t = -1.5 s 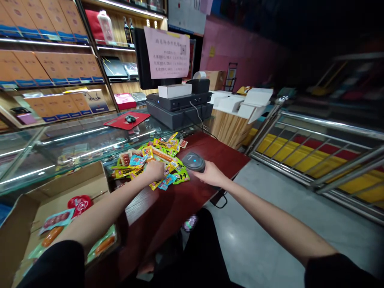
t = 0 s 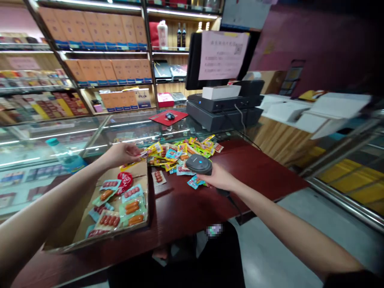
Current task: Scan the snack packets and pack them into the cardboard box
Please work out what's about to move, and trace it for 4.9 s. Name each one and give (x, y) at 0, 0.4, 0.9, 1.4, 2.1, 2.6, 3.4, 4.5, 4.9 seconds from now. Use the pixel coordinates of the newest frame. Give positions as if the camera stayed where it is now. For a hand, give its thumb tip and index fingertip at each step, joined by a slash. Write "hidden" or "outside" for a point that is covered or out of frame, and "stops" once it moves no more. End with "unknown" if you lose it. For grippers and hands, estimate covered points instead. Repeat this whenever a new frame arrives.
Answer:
handheld barcode scanner: (199, 165) (181, 164) (217, 175) (215, 172) (184, 170) (182, 168) (182, 165) (177, 167) (180, 165)
long yellow sausage packet: (133, 161) (111, 192) stops
small blue snack packet: (196, 182) (196, 182) (196, 182) (186, 177) (159, 159) (161, 159) (157, 160) (111, 175) (116, 202)
left hand: (141, 160)/(138, 157) (122, 174)/(117, 171) (195, 177)/(195, 173) (187, 178)/(186, 171) (160, 159)/(154, 155) (161, 158)/(155, 155) (155, 160)/(149, 158) (107, 172)/(105, 171) (133, 167)/(130, 167)
right hand: (197, 176)/(194, 169) (180, 176)/(179, 173) (216, 185)/(215, 179) (212, 185)/(211, 181) (184, 181)/(180, 171) (184, 179)/(179, 168) (186, 175)/(181, 167) (181, 179)/(175, 170) (183, 177)/(178, 168)

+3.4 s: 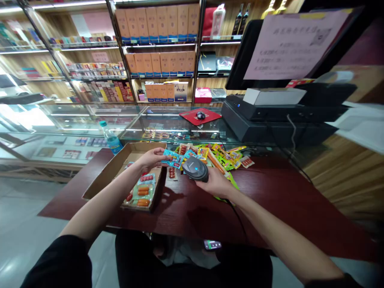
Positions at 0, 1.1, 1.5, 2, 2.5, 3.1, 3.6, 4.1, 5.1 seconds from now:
handheld barcode scanner: (196, 170) (189, 170) (193, 170) (245, 180) (247, 182) (193, 164) (194, 163) (193, 163) (208, 152)
small blue snack packet: (173, 158) (133, 160) (132, 183) hidden hidden hidden hidden hidden hidden
small yellow snack packet: hidden hidden hidden hidden (200, 150) (175, 156) (176, 155) (176, 156) hidden
left hand: (171, 158)/(167, 154) (131, 157)/(131, 156) (151, 159)/(150, 157) (206, 157)/(205, 147) (201, 154)/(199, 150) (176, 156)/(172, 154) (174, 154)/(173, 153) (176, 155)/(174, 155) (178, 146)/(174, 145)
right hand: (197, 181)/(194, 172) (189, 183)/(187, 173) (193, 182)/(191, 171) (241, 191)/(239, 181) (245, 194)/(242, 184) (193, 175)/(191, 166) (195, 173)/(193, 166) (194, 173)/(192, 167) (205, 161)/(203, 154)

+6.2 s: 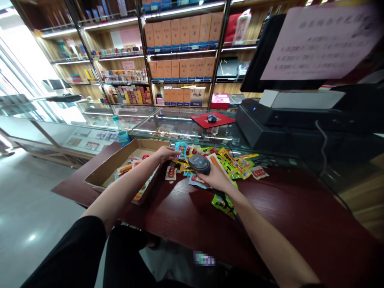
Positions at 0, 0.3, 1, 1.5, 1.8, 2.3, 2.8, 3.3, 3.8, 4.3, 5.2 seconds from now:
handheld barcode scanner: (199, 164) (197, 167) (197, 166) (197, 166) (208, 159) (217, 157) (202, 165) (197, 167) (197, 167) (200, 164) (217, 156)
small blue snack packet: (181, 150) (182, 149) (179, 149) (136, 160) hidden hidden hidden hidden hidden hidden hidden
yellow mini sausage packet: hidden hidden hidden hidden (191, 160) (191, 152) (181, 152) (179, 152) (178, 152) (120, 160) hidden
red mini sausage packet: hidden hidden hidden hidden hidden hidden hidden hidden hidden (186, 155) (196, 154)
left hand: (184, 153)/(177, 152) (184, 153)/(182, 152) (180, 152)/(178, 151) (140, 151)/(138, 151) (180, 153)/(177, 151) (195, 156)/(191, 148) (182, 147)/(179, 146) (181, 150)/(179, 147) (181, 148)/(178, 146) (128, 138)/(125, 137) (195, 165)/(190, 157)
right hand: (198, 174)/(196, 166) (195, 177)/(195, 169) (195, 177)/(194, 167) (194, 177)/(194, 169) (204, 169)/(204, 163) (214, 166)/(212, 159) (200, 174)/(199, 166) (195, 179)/(194, 168) (196, 179)/(195, 169) (198, 174)/(198, 168) (214, 166)/(215, 161)

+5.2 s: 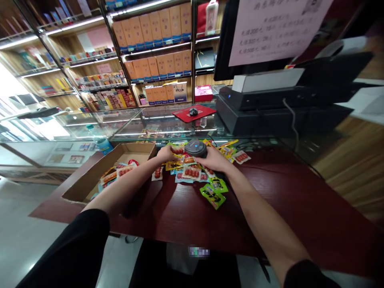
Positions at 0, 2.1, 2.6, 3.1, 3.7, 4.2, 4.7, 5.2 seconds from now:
handheld barcode scanner: (196, 149) (179, 165) (200, 148) (200, 150) (180, 164) (173, 169) (167, 170) (208, 187)
red mini sausage packet: (178, 150) (102, 183) hidden hidden hidden hidden hidden hidden
narrow yellow snack packet: hidden hidden (164, 161) (173, 162) (155, 155) (151, 161) (116, 159) hidden
left hand: (180, 161)/(174, 154) (120, 154)/(118, 152) (176, 148)/(172, 146) (180, 160)/(179, 156) (156, 158)/(154, 154) (148, 165)/(149, 159) (118, 161)/(116, 158) (167, 181)/(165, 174)
right hand: (194, 159)/(195, 154) (179, 176)/(178, 168) (198, 159)/(197, 150) (198, 160)/(198, 154) (181, 174)/(182, 166) (174, 181)/(172, 171) (167, 182)/(166, 172) (204, 205)/(205, 195)

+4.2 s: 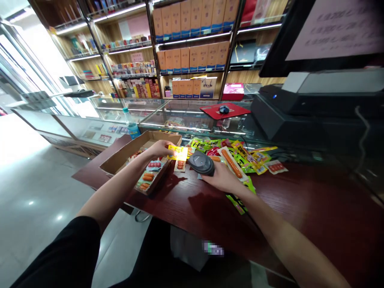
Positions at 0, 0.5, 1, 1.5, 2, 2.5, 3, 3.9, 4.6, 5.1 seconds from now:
handheld barcode scanner: (202, 163) (196, 163) (247, 189) (294, 231) (226, 186) (196, 169) (188, 167) (238, 186) (299, 223) (242, 192)
narrow yellow snack packet: (179, 152) (149, 143) hidden hidden hidden hidden hidden hidden hidden hidden
green snack packet: (238, 205) (238, 205) (238, 205) (238, 198) (208, 175) (182, 155) (174, 149) (138, 156) stops
green snack packet: (246, 190) (246, 190) (246, 190) (246, 190) (246, 190) (246, 190) (246, 190) hidden (245, 192) (199, 158)
left hand: (176, 155)/(177, 150) (151, 146)/(148, 143) (198, 174)/(194, 167) (243, 205)/(231, 190) unknown
right hand: (202, 175)/(200, 165) (195, 175)/(194, 165) (240, 207)/(239, 197) (284, 248)/(283, 241) (222, 200)/(221, 190) (192, 182)/(193, 175) (185, 181)/(186, 173) (232, 199)/(232, 188) (288, 238)/(286, 228) unknown

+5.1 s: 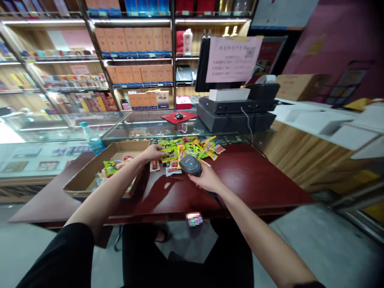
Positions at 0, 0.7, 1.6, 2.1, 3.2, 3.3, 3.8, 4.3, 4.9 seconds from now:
handheld barcode scanner: (201, 166) (163, 158) (146, 161) (181, 155) (171, 169) (165, 170) (162, 171) (148, 172) (183, 164)
green snack packet: (169, 153) (147, 150) (113, 155) (119, 166) hidden hidden hidden hidden hidden
long yellow sausage packet: hidden (168, 151) (168, 151) hidden (147, 149) (140, 148) (138, 150) (99, 167) hidden
left hand: (170, 157)/(166, 156) (149, 151)/(146, 151) (117, 149)/(114, 148) (166, 152)/(162, 150) (157, 148)/(151, 145) (151, 146)/(145, 144) (148, 146)/(143, 144) (104, 152)/(100, 151) (158, 149)/(154, 147)

